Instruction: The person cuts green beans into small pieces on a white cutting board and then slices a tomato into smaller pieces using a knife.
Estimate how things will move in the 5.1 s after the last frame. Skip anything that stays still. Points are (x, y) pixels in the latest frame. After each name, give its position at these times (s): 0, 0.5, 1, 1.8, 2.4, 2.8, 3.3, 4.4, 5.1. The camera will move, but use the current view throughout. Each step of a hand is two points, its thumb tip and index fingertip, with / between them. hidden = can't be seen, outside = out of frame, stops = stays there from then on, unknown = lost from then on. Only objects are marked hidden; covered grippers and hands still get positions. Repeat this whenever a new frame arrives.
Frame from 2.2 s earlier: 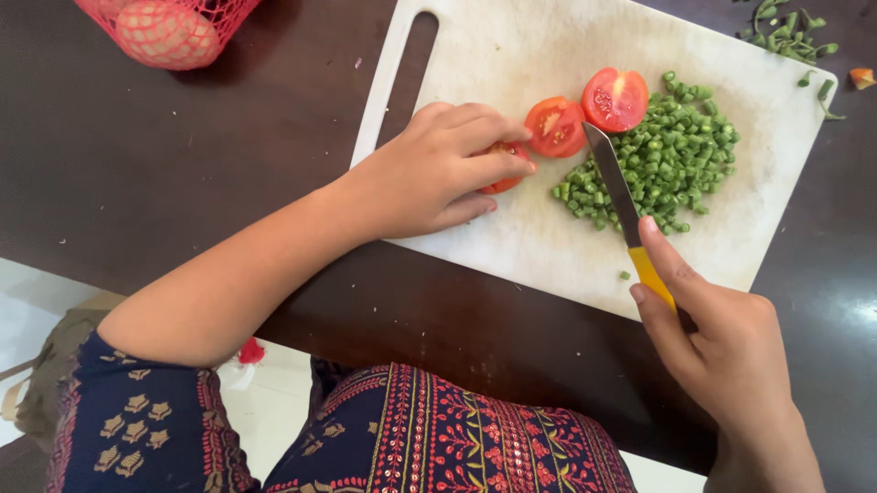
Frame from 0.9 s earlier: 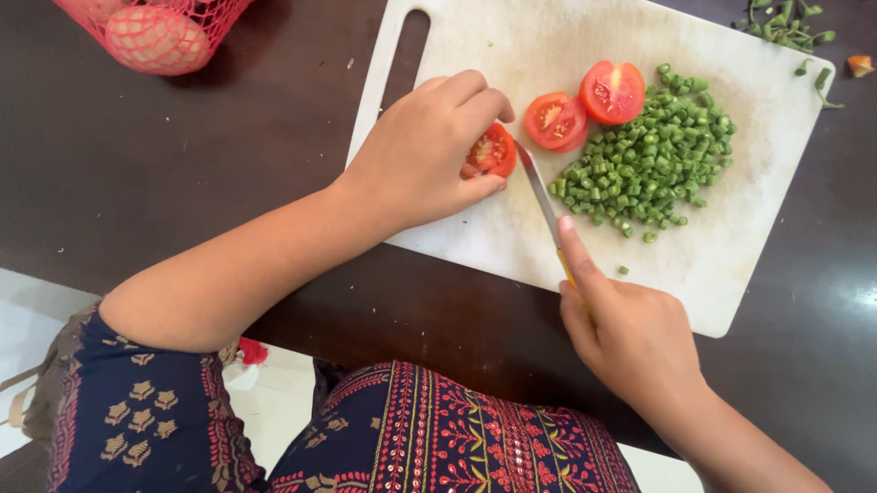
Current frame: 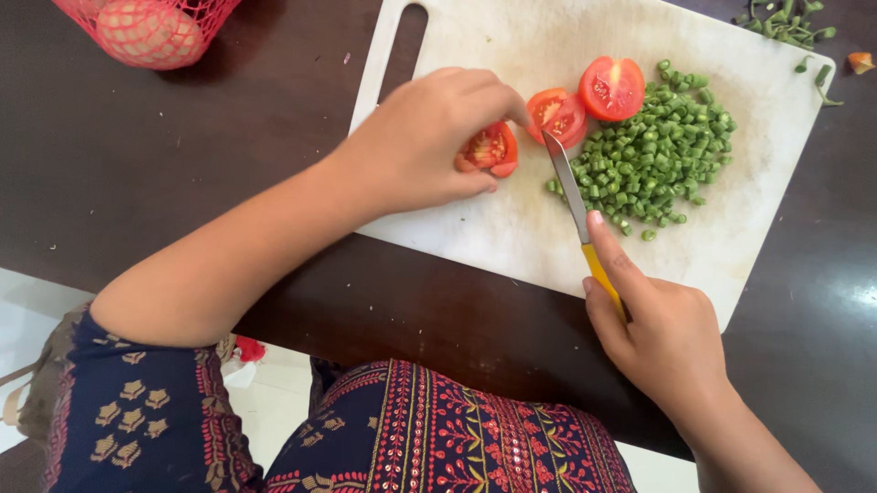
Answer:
yellow-handled knife: (585, 240) (547, 239) (538, 230) (514, 218) (511, 201) (522, 236) (522, 202) (531, 236) (525, 193)
left hand: (491, 178)/(513, 124) (474, 184)/(498, 123) (489, 176)/(484, 127) (462, 169)/(453, 136) (477, 166)/(463, 141) (478, 165)/(461, 140) (484, 171)/(465, 135) (488, 160)/(468, 131) (492, 159)/(471, 131)
right hand: (589, 288)/(591, 214) (555, 292)/(549, 224) (542, 281)/(551, 201) (519, 272)/(521, 195) (521, 255)/(504, 181) (534, 296)/(522, 221) (529, 261)/(523, 188) (541, 297)/(533, 224) (533, 253)/(523, 181)

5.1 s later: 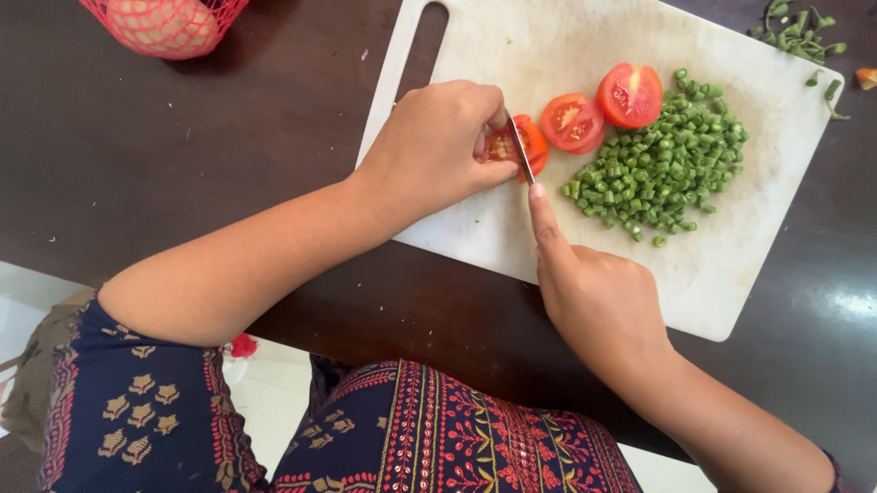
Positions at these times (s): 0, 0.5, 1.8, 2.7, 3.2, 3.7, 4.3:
yellow-handled knife: (539, 200) (539, 208) (544, 195) (593, 237) (572, 244) (570, 236) (564, 227)
thin tomato slice: (515, 147) (517, 145) (518, 142) (526, 171) (527, 173) (529, 165) (534, 166)
left hand: (507, 165)/(488, 135) (511, 158)/(484, 134) (517, 154)/(488, 128) (536, 192)/(526, 158) (532, 183)/(515, 158) (530, 186)/(515, 157) (531, 191)/(525, 167)
right hand: (543, 260)/(538, 188) (549, 267)/(537, 197) (559, 256)/(539, 187) (594, 294)/(603, 214) (571, 303)/(575, 219) (566, 300)/(573, 221) (562, 288)/(566, 209)

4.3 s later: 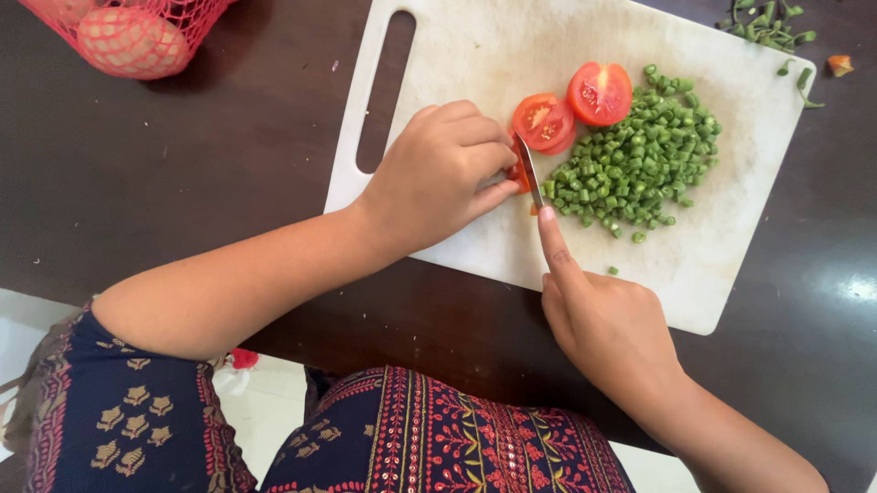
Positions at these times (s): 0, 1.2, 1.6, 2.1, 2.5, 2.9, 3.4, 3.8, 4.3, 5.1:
yellow-handled knife: (548, 226) (562, 233) (545, 225) (540, 221) (536, 203) (554, 246) (613, 239) (594, 249) (553, 273) (583, 278)
left hand: (513, 193)/(505, 169) (512, 191)/(506, 176) (514, 190)/(505, 171) (514, 189)/(497, 176) (515, 189)/(496, 174) (512, 183)/(497, 168) (511, 177)/(521, 169) (513, 202)/(509, 186) (511, 210)/(498, 185) (503, 175)/(495, 171)
right hand: (549, 287)/(548, 208) (563, 294)/(561, 217) (549, 284)/(546, 211) (548, 276)/(538, 207) (541, 258)/(527, 189) (563, 307)/(551, 236) (612, 295)/(621, 211) (598, 303)/(604, 221) (560, 327)/(558, 251) (596, 327)/(586, 253)

